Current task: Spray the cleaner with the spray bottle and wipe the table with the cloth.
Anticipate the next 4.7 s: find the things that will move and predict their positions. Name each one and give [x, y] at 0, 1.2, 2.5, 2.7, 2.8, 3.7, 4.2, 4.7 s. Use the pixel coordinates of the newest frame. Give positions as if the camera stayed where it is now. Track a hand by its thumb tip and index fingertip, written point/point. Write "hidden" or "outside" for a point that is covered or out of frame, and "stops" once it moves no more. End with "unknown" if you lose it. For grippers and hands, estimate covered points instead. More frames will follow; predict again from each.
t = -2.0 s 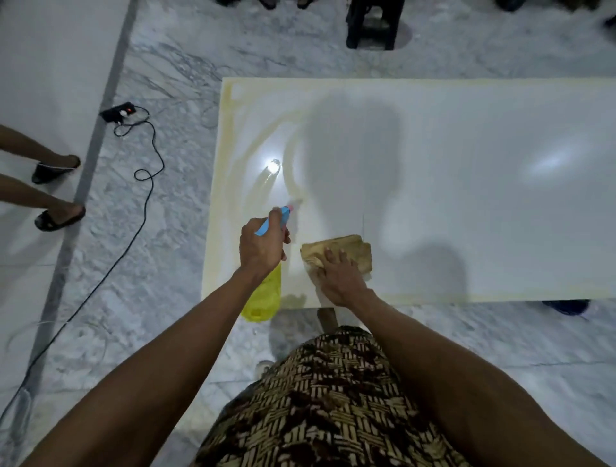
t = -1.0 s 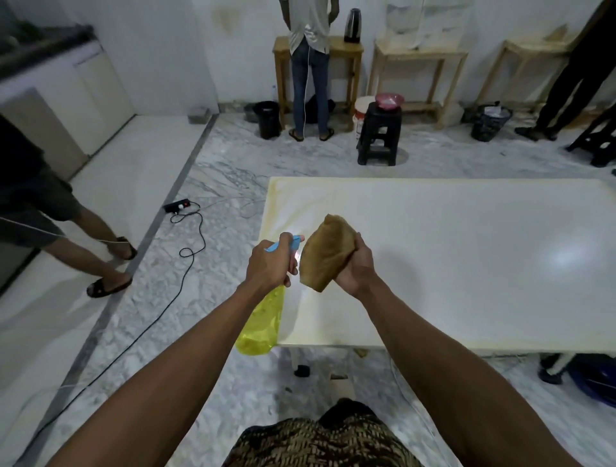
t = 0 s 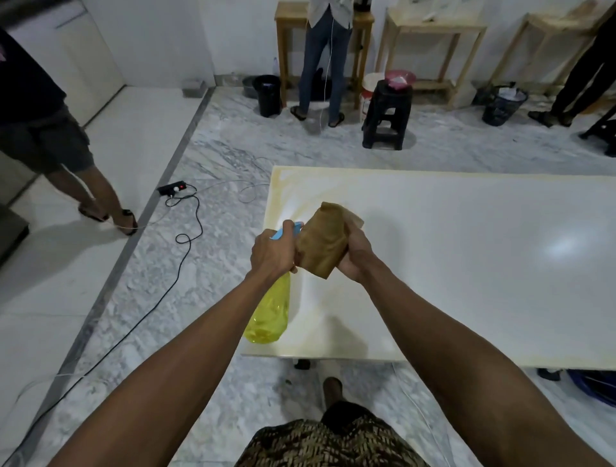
yellow spray bottle with blue trigger head: [273, 297] [291, 234] [267, 265] [273, 227] [274, 215] [238, 283] [211, 324] [215, 253]
tan cloth: [324, 239] [341, 201] [339, 220] [344, 195] [341, 157] [312, 281] [276, 310] [303, 221]
left hand: [291, 220]/[299, 242] [303, 188]/[307, 207] [280, 202]/[293, 216] [278, 178]/[290, 185] [269, 173]/[285, 175] [243, 230]/[259, 240] [224, 257]/[237, 285] [226, 201]/[242, 216]
right hand: [333, 212]/[320, 223] [329, 213]/[328, 203] [338, 199]/[331, 210] [342, 178]/[338, 180] [344, 166]/[340, 162] [293, 302]/[296, 287] [277, 309]/[270, 317] [304, 201]/[300, 200]

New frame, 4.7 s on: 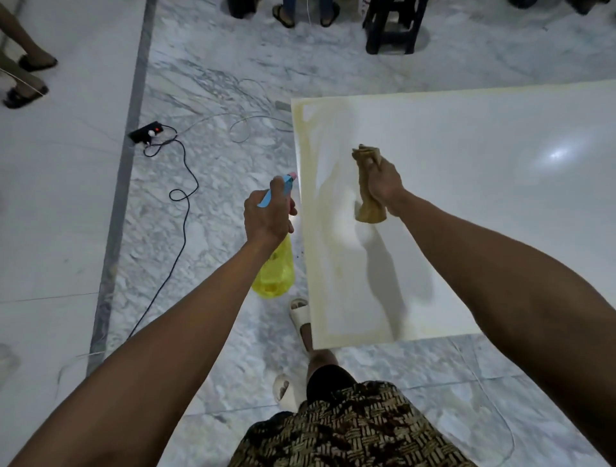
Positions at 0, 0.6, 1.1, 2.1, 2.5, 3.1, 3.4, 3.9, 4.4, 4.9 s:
yellow spray bottle with blue trigger head: [276, 252] [263, 180] [266, 232] [254, 358] [217, 357] [193, 308] [207, 247] [226, 149] [226, 161] [227, 164]
tan cloth: [368, 185] [331, 117] [340, 187] [339, 321] [307, 246] [263, 206] [277, 174] [297, 74] [303, 110] [304, 120]
left hand: [278, 177]/[302, 195] [263, 123]/[278, 138] [268, 168]/[285, 189] [265, 267]/[285, 300] [235, 251]/[259, 281] [189, 197]/[214, 227] [214, 148]/[231, 184] [229, 86]/[243, 116] [236, 109]/[247, 132] [239, 112]/[251, 131]
right hand: [370, 158]/[359, 155] [312, 133]/[317, 122] [325, 209]/[325, 196] [350, 285]/[336, 299] [352, 212]/[312, 211] [299, 172]/[265, 174] [296, 137]/[278, 147] [299, 84]/[300, 71] [290, 107]/[300, 95] [296, 118]/[304, 108]

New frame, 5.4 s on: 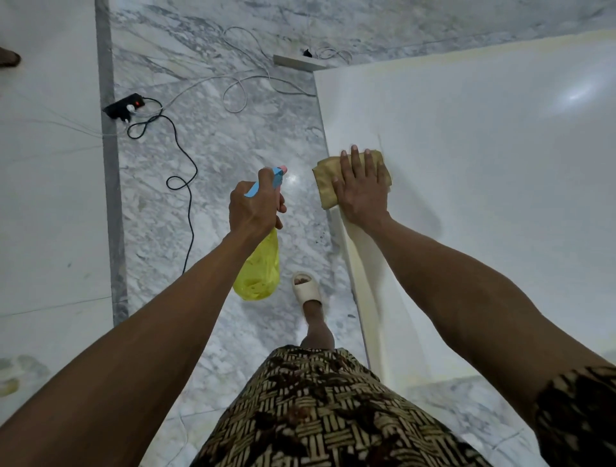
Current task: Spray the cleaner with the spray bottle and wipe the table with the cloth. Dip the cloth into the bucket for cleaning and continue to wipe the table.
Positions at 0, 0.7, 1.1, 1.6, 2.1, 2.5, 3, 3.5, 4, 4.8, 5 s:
yellow spray bottle with blue trigger head: [262, 251] [295, 443] outside outside outside outside [231, 373] [186, 233] [238, 115] [220, 123] [220, 131]
tan cloth: [349, 176] [380, 328] [386, 357] [388, 365] [389, 464] [429, 426] [329, 273] [296, 127] [330, 57] [329, 79] [330, 77]
left hand: [272, 168]/[287, 198] [316, 358]/[329, 385] [333, 403]/[348, 426] [319, 429]/[345, 453] outside outside [257, 273]/[281, 292] [217, 103]/[235, 156] [262, 13]/[269, 62] [238, 49]/[245, 90] [237, 57]/[245, 96]
right hand: [340, 177]/[349, 155] [369, 332]/[380, 304] [372, 363]/[384, 330] [371, 393]/[370, 356] [392, 449]/[378, 433] [493, 422]/[433, 396] [359, 262]/[326, 238] [332, 93]/[286, 99] outside/[333, 35] [311, 77]/[326, 53] [310, 83]/[331, 57]

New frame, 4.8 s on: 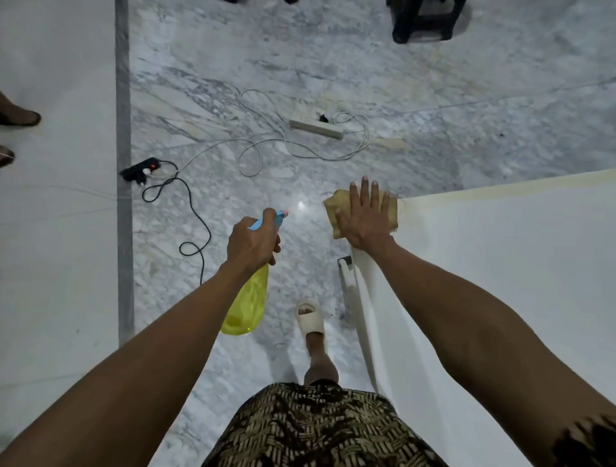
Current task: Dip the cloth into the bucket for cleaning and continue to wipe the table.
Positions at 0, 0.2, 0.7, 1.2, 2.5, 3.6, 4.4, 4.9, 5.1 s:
yellow spray bottle with blue trigger head: [250, 287] [250, 292] [256, 331] [243, 417] outside outside outside outside outside
tan cloth: [359, 211] [360, 210] [365, 230] [379, 305] outside outside [596, 458] outside outside
left hand: [272, 211]/[276, 243] [270, 217]/[275, 247] [276, 256]/[282, 275] [264, 343]/[272, 353] outside outside outside outside outside
right hand: [341, 210]/[356, 183] [340, 216]/[362, 189] [346, 243]/[364, 217] [360, 317]/[382, 289] outside outside outside/[568, 416] outside outside

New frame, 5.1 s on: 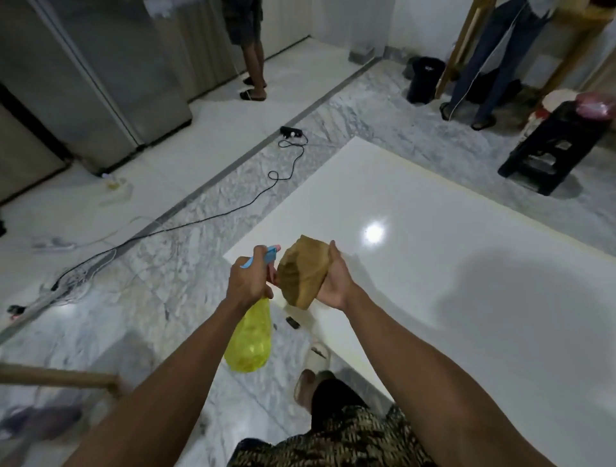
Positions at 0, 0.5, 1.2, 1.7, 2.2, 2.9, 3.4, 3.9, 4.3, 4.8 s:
yellow spray bottle with blue trigger head: [252, 323] [227, 403] [216, 408] [193, 369] [216, 360] [230, 380] [264, 415] outside outside outside
tan cloth: [303, 271] [269, 305] [251, 304] [252, 215] [237, 252] [245, 259] [283, 291] [370, 359] [444, 417] outside
left hand: [259, 249]/[280, 262] [218, 310]/[242, 327] [195, 320]/[212, 325] [172, 286]/[200, 310] [196, 290]/[216, 312] [209, 307]/[227, 327] [236, 336]/[257, 339] [341, 417]/[354, 421] outside outside
right hand: [335, 241]/[301, 253] [292, 271]/[261, 290] [265, 264]/[242, 288] [248, 215]/[241, 216] [223, 269]/[221, 249] [241, 274]/[236, 261] [284, 312]/[274, 294] [370, 386]/[359, 360] [444, 451]/[430, 417] outside

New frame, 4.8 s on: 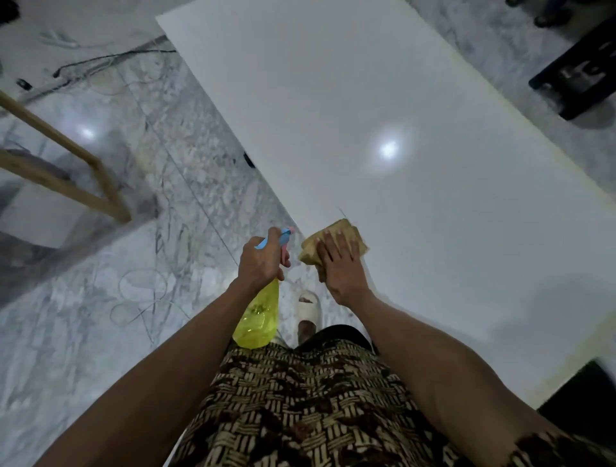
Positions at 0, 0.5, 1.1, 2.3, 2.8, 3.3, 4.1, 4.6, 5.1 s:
yellow spray bottle with blue trigger head: [260, 302] [299, 412] outside outside [286, 457] [154, 295] [90, 53] [109, 80] [110, 86]
tan cloth: [333, 243] [395, 325] [435, 401] outside [397, 350] [230, 196] outside [163, 24] [165, 25]
left hand: [275, 230]/[291, 251] [325, 331]/[338, 363] [391, 412]/[393, 444] outside/[487, 466] [320, 352]/[347, 377] [127, 188]/[175, 202] outside/[97, 14] [90, 23]/[115, 50] [90, 29]/[118, 48]
right hand: [321, 265]/[323, 243] [379, 346]/[381, 322] [420, 424]/[419, 392] [599, 460]/[551, 433] [437, 325]/[387, 326] [244, 168]/[218, 177] outside [156, 26]/[164, 11] [165, 35]/[167, 13]

